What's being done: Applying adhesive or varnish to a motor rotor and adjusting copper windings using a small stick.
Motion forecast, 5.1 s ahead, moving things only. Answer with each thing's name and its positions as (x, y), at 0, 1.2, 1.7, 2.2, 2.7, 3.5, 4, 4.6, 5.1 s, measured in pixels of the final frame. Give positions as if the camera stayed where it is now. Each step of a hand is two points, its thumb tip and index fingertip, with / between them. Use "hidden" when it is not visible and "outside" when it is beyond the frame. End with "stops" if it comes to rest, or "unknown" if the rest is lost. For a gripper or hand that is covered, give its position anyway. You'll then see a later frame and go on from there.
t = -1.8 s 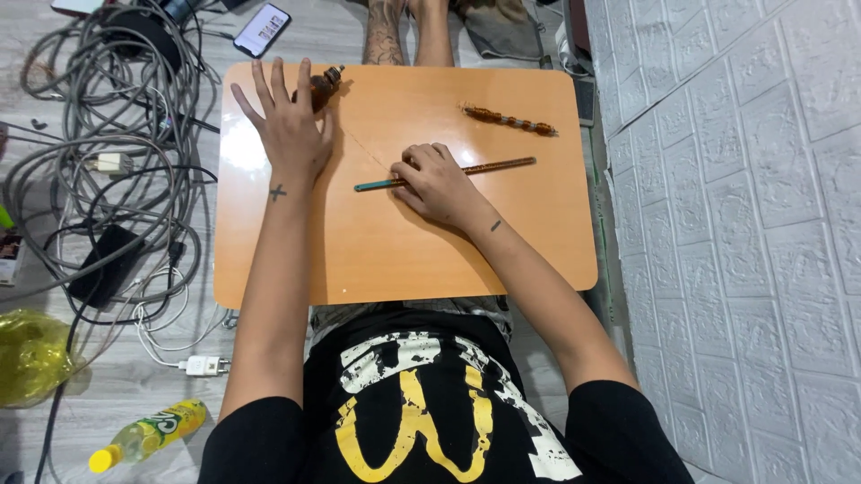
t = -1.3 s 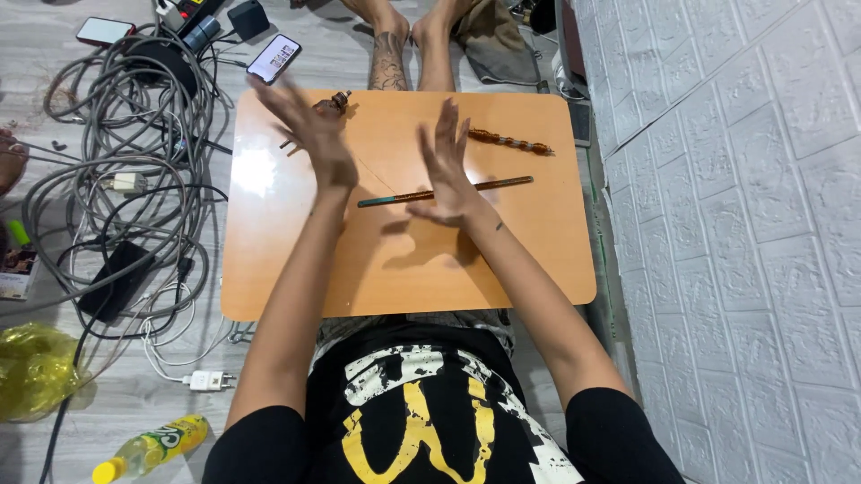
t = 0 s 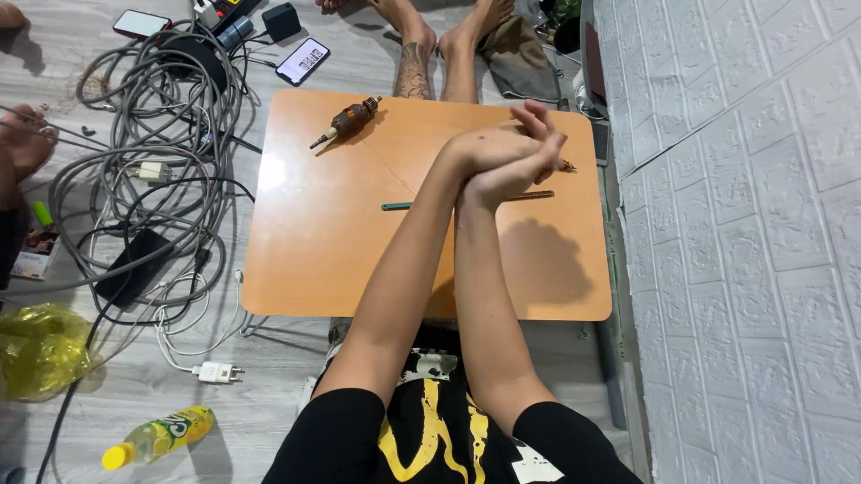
motor rotor with copper windings: (348, 122) (348, 122) (330, 112) (324, 106) (315, 103) (311, 103) (302, 98) stops
teal hacksaw blade wrapped in copper wire: (468, 200) (468, 200) (453, 198) (437, 208) (453, 207) (465, 189) (472, 190) (451, 188) (449, 224)
left hand: (511, 126)/(516, 104) (329, 65)/(346, 72) (343, 121)/(322, 101) (338, 114)/(321, 98) (327, 114)/(309, 95) (325, 111)/(307, 95) (317, 107)/(297, 92) stops
right hand: (564, 113)/(560, 48) (532, 109)/(532, 155) (407, 207)/(407, 192) (415, 195)/(404, 170) (418, 189)/(424, 182) (433, 173)/(436, 163) (426, 172)/(431, 168) (415, 195)/(418, 193) (409, 229)/(409, 222)

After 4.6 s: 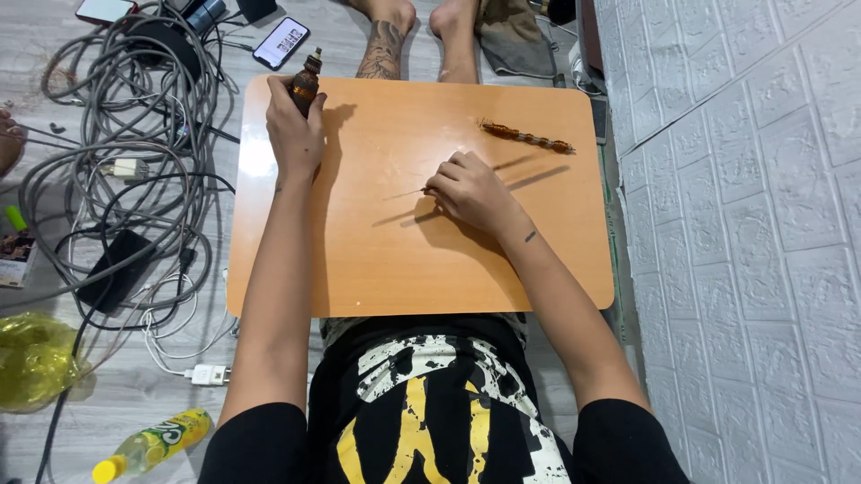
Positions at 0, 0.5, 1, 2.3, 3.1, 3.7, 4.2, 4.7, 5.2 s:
motor rotor with copper windings: (303, 90) (305, 92) (308, 92) (311, 88) (318, 87) (320, 90) (318, 89) (316, 85) (371, 91)
teal hacksaw blade wrapped in copper wire: (464, 179) (463, 217) (468, 238) (513, 226) (524, 221) (526, 226) (524, 230) (530, 236) (542, 235)
left hand: (321, 99)/(297, 85) (321, 99)/(301, 85) (325, 100)/(303, 86) (330, 95)/(309, 80) (334, 99)/(314, 79) (338, 100)/(317, 80) (336, 99)/(315, 78) (334, 94)/(310, 77) (386, 105)/(368, 80)
right hand: (429, 189)/(432, 186) (425, 226)/(425, 218) (428, 255)/(422, 242) (476, 241)/(476, 232) (473, 239)/(476, 228) (476, 237)/(476, 230) (474, 244)/(468, 233) (470, 254)/(474, 243) (407, 150)/(417, 102)

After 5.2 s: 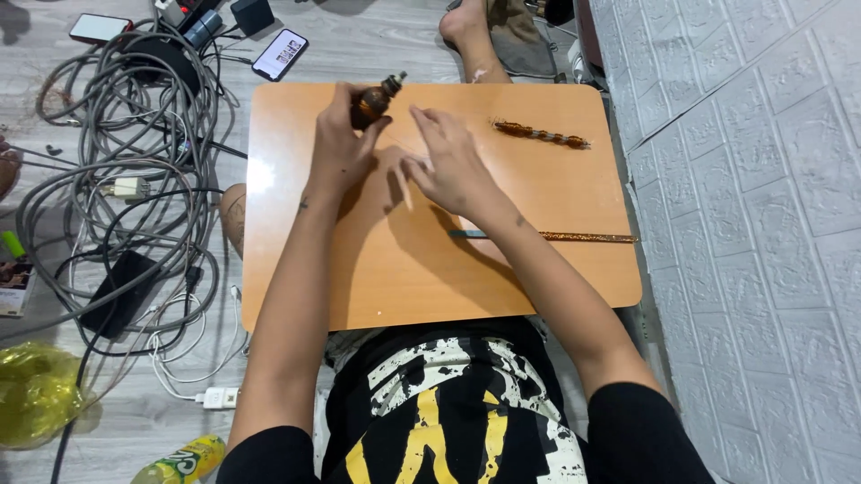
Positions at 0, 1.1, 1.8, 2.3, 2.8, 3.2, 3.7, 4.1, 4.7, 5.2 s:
motor rotor with copper windings: (370, 106) (400, 140) (448, 160) (461, 169) (398, 132) (422, 148) (466, 170) (409, 128) (412, 146) (430, 159)
teal hacksaw blade wrapped in copper wire: (542, 235) (542, 235) (542, 235) (542, 235) (542, 235) (527, 217) (554, 206) (529, 198) (487, 173) (490, 160)
left hand: (385, 119)/(367, 96) (404, 157)/(404, 127) (435, 172)/(435, 156) (448, 172)/(447, 162) (397, 146)/(387, 125) (418, 166)/(415, 142) (454, 164)/(451, 165) (402, 132)/(399, 125) (400, 157)/(399, 137) (419, 174)/(426, 148)
right hand: (409, 161)/(415, 114) (425, 156)/(408, 149) (463, 124)/(448, 122) (471, 132)/(460, 133) (421, 177)/(420, 178) (444, 146)/(429, 140) (469, 132)/(458, 134) (430, 168)/(419, 168) (423, 152)/(429, 149) (437, 137)/(434, 140)

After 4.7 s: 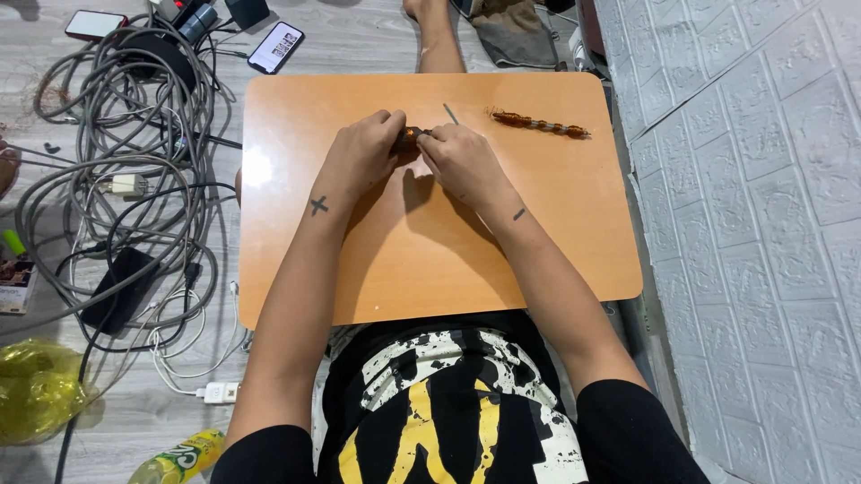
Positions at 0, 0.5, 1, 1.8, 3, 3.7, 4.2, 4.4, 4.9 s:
motor rotor with copper windings: (408, 140) (427, 154) (442, 150) (442, 147) (387, 108) (369, 102) (379, 118) (382, 121) (388, 130)
teal hacksaw blade wrapped in copper wire: (484, 167) (486, 153) (486, 165) (479, 181) (484, 151) (482, 154) (472, 169) (466, 173) (474, 178)
left hand: (396, 151)/(395, 131) (415, 168)/(422, 142) (427, 159)/(445, 135) (437, 150)/(442, 122) (398, 123)/(390, 89) (383, 120)/(373, 94) (390, 138)/(381, 108) (393, 139)/(384, 107) (392, 146)/(391, 113)
right hand: (419, 146)/(425, 143) (432, 130)/(430, 134) (447, 123)/(443, 123) (446, 142)/(441, 136) (432, 155)/(426, 151) (421, 164)/(421, 159) (426, 179)/(424, 167) (419, 184)/(422, 175) (417, 191)/(422, 183)

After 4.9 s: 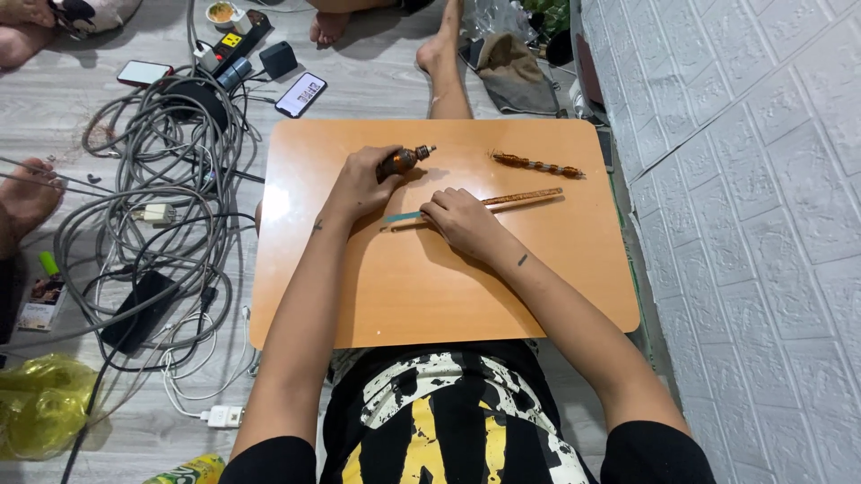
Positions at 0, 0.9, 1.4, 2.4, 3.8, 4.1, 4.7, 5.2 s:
motor rotor with copper windings: (397, 163) (401, 163) (401, 168) (412, 169) (403, 163) (410, 163) (400, 149) (380, 136)
teal hacksaw blade wrapped in copper wire: (474, 204) (472, 206) (474, 220) (492, 201) (485, 204) (490, 219) (487, 215) (483, 213)
left hand: (400, 177)/(399, 147) (401, 176)/(403, 149) (403, 180)/(405, 147) (433, 202)/(427, 165) (401, 170)/(400, 145) (416, 179)/(404, 159) (408, 164)/(390, 144) (395, 149)/(374, 133)
right hand: (422, 217)/(426, 210) (416, 226)/(423, 218) (416, 229)/(424, 220) (450, 193)/(445, 183) (437, 211)/(442, 205) (438, 222)/(441, 217) (437, 238)/(450, 234) (432, 229)/(445, 225)

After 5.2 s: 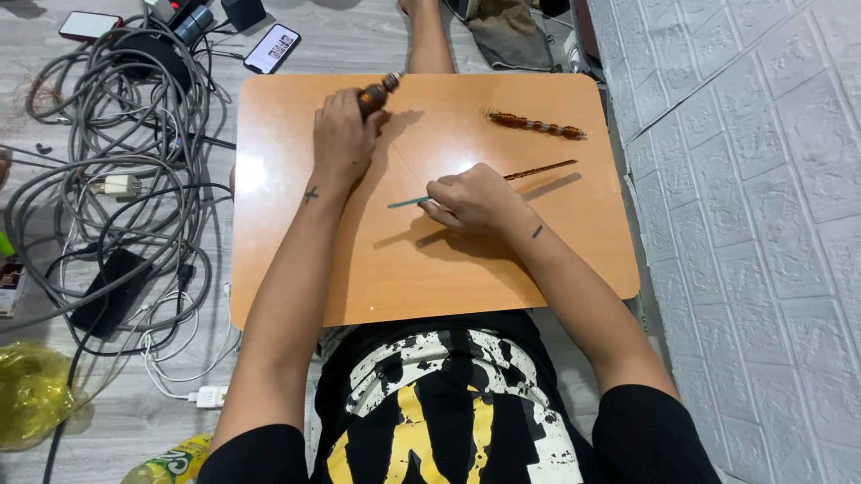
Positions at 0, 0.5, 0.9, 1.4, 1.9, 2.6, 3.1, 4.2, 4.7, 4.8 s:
motor rotor with copper windings: (369, 100) (328, 88) (327, 89) (322, 88) (317, 85) (304, 84) (300, 79) (259, 43) (264, 62) (261, 69)
teal hacksaw blade wrapped in copper wire: (483, 184) (468, 187) (473, 186) (470, 183) (464, 197) (471, 182) (461, 184) (540, 160) (543, 175) (538, 170)
left hand: (386, 115)/(362, 96) (347, 93)/(334, 84) (346, 94)/(331, 83) (342, 91)/(329, 86) (336, 88)/(324, 87) (323, 81)/(318, 86) (320, 78)/(318, 83) (285, 46)/(277, 42) (284, 64)/(286, 71) (279, 67)/(281, 70)
right hand: (428, 202)/(442, 198) (423, 192)/(428, 189) (417, 193)/(428, 194) (416, 201)/(434, 198) (416, 202)/(433, 199) (416, 199)/(432, 196) (415, 200)/(430, 196) (481, 180)/(480, 174) (514, 147)/(515, 137) (509, 140)/(516, 143)

